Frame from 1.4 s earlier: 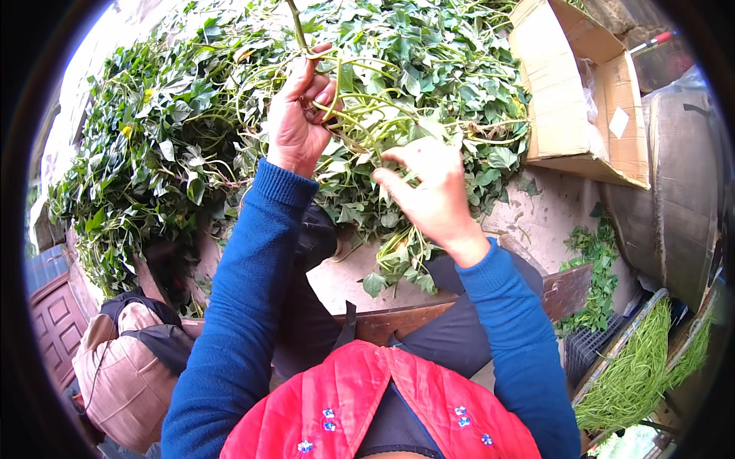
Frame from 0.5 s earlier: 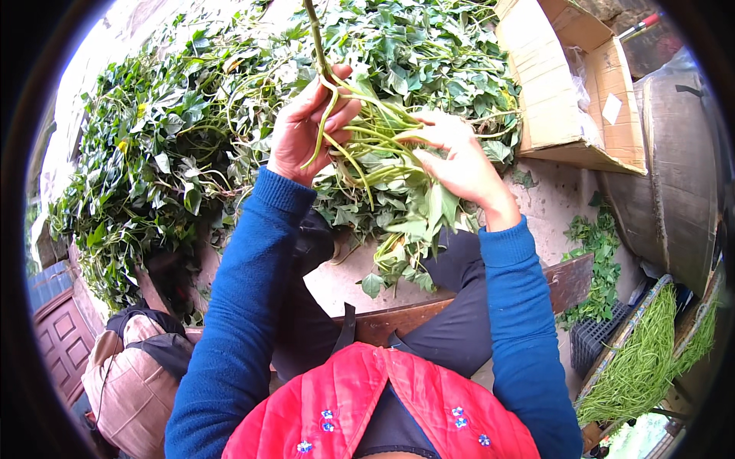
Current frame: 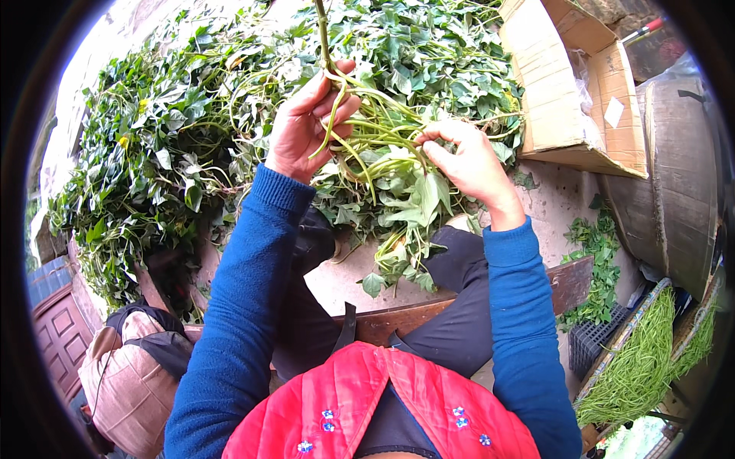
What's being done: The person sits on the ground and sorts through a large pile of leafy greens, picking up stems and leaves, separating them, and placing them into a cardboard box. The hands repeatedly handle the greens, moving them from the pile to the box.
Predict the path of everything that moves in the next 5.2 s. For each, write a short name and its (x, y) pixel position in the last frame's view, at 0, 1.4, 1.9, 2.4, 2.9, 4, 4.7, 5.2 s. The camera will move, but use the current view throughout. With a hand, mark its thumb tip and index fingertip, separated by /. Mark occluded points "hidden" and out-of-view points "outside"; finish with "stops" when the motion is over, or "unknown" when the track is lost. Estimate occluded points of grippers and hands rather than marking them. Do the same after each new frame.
thick leafy sweet potato vine: (350, 109) (346, 99) (372, 110) (404, 132) (413, 142) (399, 130) (389, 123) (367, 118)
bunch of green leaf stalks: hidden hidden hidden hidden hidden (422, 124) (431, 147) (496, 148)
left hand: (318, 76)/(353, 63) (318, 69)/(344, 58) (356, 80)/(380, 75) (406, 121)/(418, 114) (417, 132)/(418, 145) (401, 121)/(410, 135) (397, 124)/(400, 109) (381, 128)/(382, 115)
right hand: (431, 147)/(423, 142) (440, 125)/(437, 120) (451, 120)/(450, 118) (426, 118)/(419, 95) (465, 110)/(468, 109) (418, 131)/(420, 133) (408, 150)/(414, 154) (472, 152)/(473, 158)

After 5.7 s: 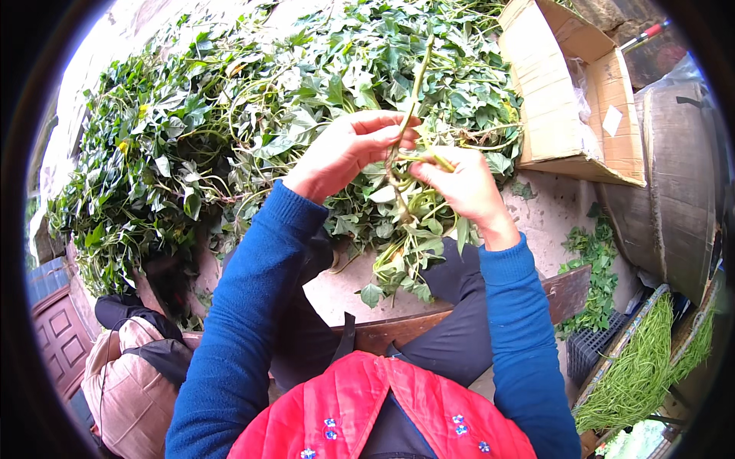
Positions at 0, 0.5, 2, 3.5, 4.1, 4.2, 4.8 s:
thick leafy sweet potato vine: (395, 149) (398, 153) (378, 131) (402, 137) (395, 143) stops
bunch of green leaf stalks: (442, 163) (444, 156) (464, 143) (436, 151) (438, 155) stops
left hand: (398, 131)/(409, 121) (403, 161)/(396, 166) (381, 137)/(384, 148) (391, 138)/(401, 107) (385, 144)/(389, 134) (386, 145)/(389, 136) (381, 142)/(385, 135)
right hand: (413, 168)/(415, 166) (433, 152)/(429, 145) (442, 133)/(431, 147) (419, 151)/(421, 144) (418, 157)/(422, 149) stops

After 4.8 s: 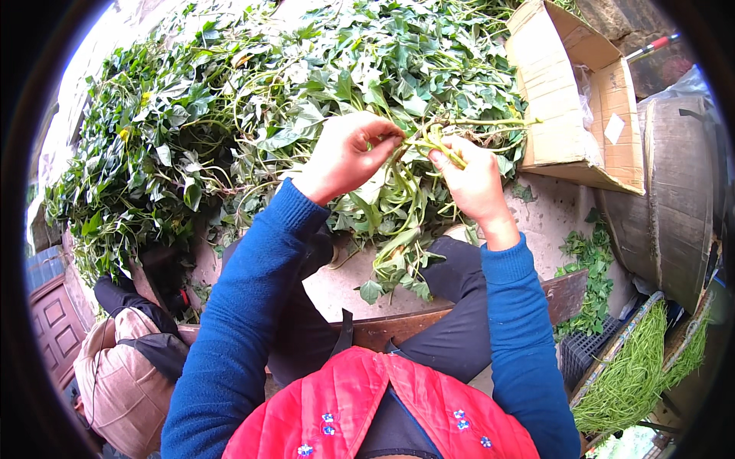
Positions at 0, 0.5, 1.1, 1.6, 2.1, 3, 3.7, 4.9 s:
thick leafy sweet potato vine: (407, 141) (410, 139) (416, 150) (396, 129) (388, 119) (417, 131) (383, 119) (382, 115)
bunch of green leaf stalks: (451, 155) (453, 154) (453, 153) (451, 146) (471, 128) (444, 151) (505, 127) (463, 125)
left hand: (393, 139)/(398, 132) (401, 125)/(410, 134) (412, 159)/(405, 156) (395, 133)/(394, 135) (390, 122)/(399, 133) (417, 140)/(420, 138) (374, 98)/(396, 106) (380, 103)/(380, 103)
right hand: (432, 156)/(434, 149) (432, 154)/(432, 148) (430, 155)/(428, 168) (436, 150)/(444, 145) (454, 130)/(459, 135) (428, 169)/(429, 167) (488, 130)/(483, 132) (460, 119)/(461, 113)

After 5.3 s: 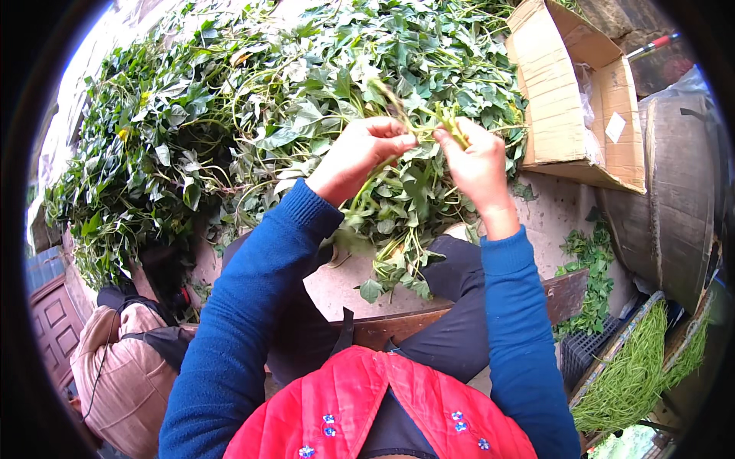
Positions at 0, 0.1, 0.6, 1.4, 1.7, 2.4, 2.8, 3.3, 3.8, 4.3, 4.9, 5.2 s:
thick leafy sweet potato vine: (408, 132) (411, 138) (407, 135) (377, 105) (372, 97) (388, 99) (395, 92) (365, 93) (363, 95) (375, 106) (392, 118) (382, 105)
bunch of green leaf stalks: (455, 132) (474, 124) (442, 145) (442, 149) (415, 160) (417, 149) (427, 146) (435, 155) (463, 133) (509, 118) (494, 122) (435, 157)
left hand: (413, 141)/(416, 143) (413, 150)/(419, 149) (412, 136)/(418, 139) (377, 104)/(382, 93) (372, 99)/(374, 92) (387, 108)/(400, 104) (397, 97)/(413, 105) (371, 92)/(378, 92) (366, 96)/(375, 98) (388, 111)/(394, 117) (402, 135)/(408, 142) (385, 102)/(396, 105)
right hand: (436, 136)/(442, 137) (462, 126)/(467, 125) (421, 156)/(425, 164) (419, 156)/(423, 155) (394, 167)/(407, 167) (394, 160)/(402, 156) (409, 152)/(399, 141) (416, 168)/(419, 169) (449, 139)/(447, 141) (491, 109)/(493, 102) (473, 118)/(479, 122) (409, 176)/(407, 164)

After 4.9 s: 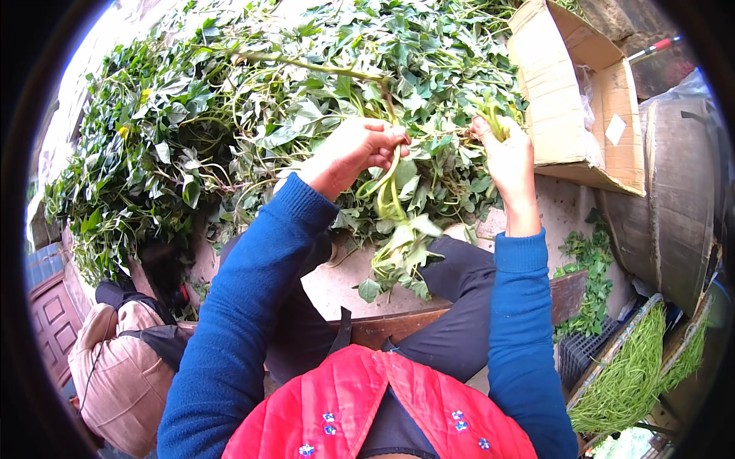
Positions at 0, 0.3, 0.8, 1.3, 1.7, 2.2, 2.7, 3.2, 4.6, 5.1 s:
thick leafy sweet potato vine: (392, 117) (382, 104) (379, 101) (367, 90) (366, 93) (404, 116) (404, 133) (386, 116) (384, 103) (394, 129)
bunch of green leaf stalks: (494, 123) (434, 157) (489, 139) (445, 158) (489, 126) (432, 146) (459, 128) (477, 163) (490, 118) (431, 153)
left hand: (402, 135)/(408, 142) (385, 101)/(397, 104) (389, 111)/(391, 108) (378, 99)/(376, 92) (377, 100)/(378, 94) (409, 129)/(413, 128) (405, 146)/(399, 155) (391, 122)/(395, 132) (381, 104)/(395, 113) (404, 148)/(404, 154)
right hand: (473, 119)/(479, 123) (409, 176)/(406, 163) (460, 136)/(453, 133) (425, 163)/(428, 157) (469, 127)/(468, 129) (414, 153)/(421, 133) (459, 133)/(463, 126) (446, 163)/(443, 143) (462, 115)/(456, 112) (418, 161)/(422, 147)

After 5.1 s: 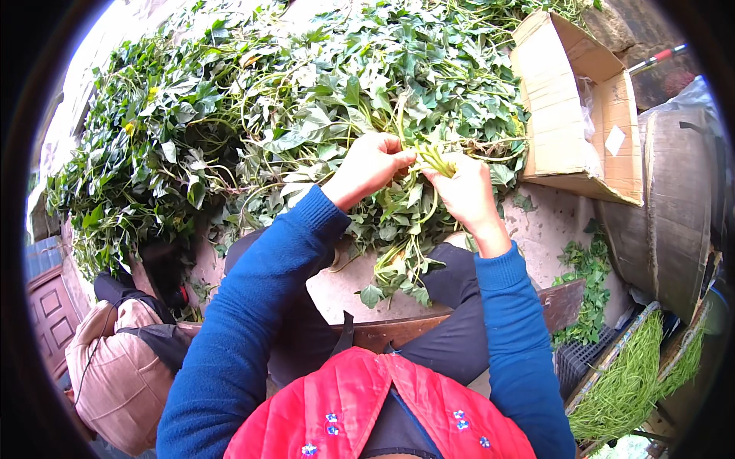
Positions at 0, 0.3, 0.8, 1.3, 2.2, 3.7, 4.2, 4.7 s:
thick leafy sweet potato vine: (403, 138) (406, 140) (408, 141) (413, 158) (381, 138) hidden hidden hidden
bunch of green leaf stalks: (439, 163) (455, 155) hidden hidden hidden hidden hidden hidden
slender leafy sweet potato vine: hidden hidden hidden hidden hidden (546, 22) (356, 103) (399, 114)
left hand: (412, 157)/(411, 163) (417, 159)/(413, 171) (418, 149)/(420, 158) (419, 163)/(419, 171) (401, 173)/(380, 174) (396, 135)/(391, 119) (349, 80)/(368, 81) (403, 95)/(422, 101)
right hand: (426, 170)/(429, 156) (452, 162)/(453, 148) (552, 368)/(562, 373) (422, 180)/(422, 165) (409, 135)/(420, 127) (513, 32)/(509, 38) (425, 153)/(435, 133) (463, 148)/(464, 143)

